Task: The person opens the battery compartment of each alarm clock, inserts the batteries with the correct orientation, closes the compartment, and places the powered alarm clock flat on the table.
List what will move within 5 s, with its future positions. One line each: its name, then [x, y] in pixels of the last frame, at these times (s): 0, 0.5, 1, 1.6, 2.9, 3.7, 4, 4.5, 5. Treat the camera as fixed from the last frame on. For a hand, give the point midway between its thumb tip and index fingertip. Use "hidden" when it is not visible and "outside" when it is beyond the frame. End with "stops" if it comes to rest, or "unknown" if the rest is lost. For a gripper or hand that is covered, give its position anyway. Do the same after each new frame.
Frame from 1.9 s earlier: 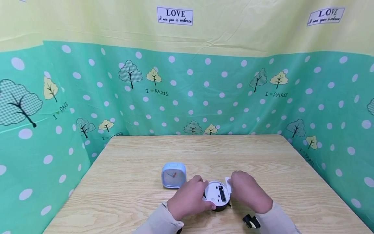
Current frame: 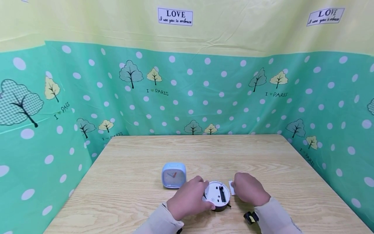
small black battery: hidden hidden hidden [245, 198] [228, 184] [222, 194] [223, 195] [223, 196] [222, 193]
right hand: [233, 190] [234, 190] [233, 190] [238, 188] [227, 177] [219, 186] [219, 190] [219, 194] [219, 199]

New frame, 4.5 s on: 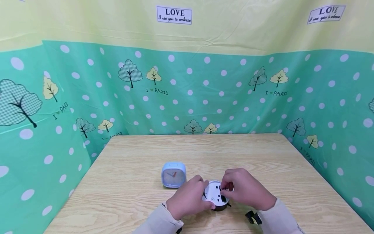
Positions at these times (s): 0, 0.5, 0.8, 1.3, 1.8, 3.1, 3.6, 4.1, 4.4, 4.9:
right hand: [219, 194] [219, 199] [220, 200] [220, 200] [219, 190] [219, 194] [219, 195] [219, 194] [222, 189] [233, 185]

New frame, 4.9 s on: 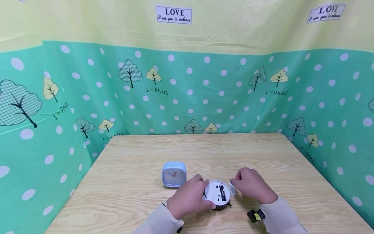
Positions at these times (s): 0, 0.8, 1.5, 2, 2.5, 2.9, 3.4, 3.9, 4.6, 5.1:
white plastic battery cover: [233, 189] [232, 188] [233, 187] [231, 188] [226, 190] [224, 191] stops
right hand: [233, 185] [236, 190] [238, 188] [234, 190] [229, 192] [226, 192] stops

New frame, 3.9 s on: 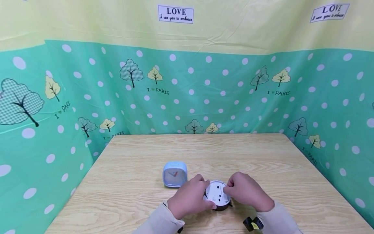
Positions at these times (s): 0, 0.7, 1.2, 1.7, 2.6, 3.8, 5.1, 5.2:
left hand: [211, 197] [211, 197] [211, 197] [211, 197] [211, 196] [211, 197] [202, 201] [202, 200]
right hand: [227, 195] [228, 195] [227, 194] [227, 195] [225, 193] [225, 192] [230, 179] [230, 179]

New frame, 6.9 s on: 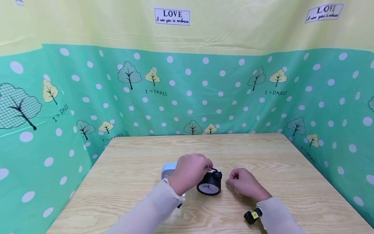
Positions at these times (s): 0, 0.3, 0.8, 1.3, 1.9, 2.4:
left hand: [210, 170] [208, 167] [206, 163] [206, 163] [200, 165] unknown

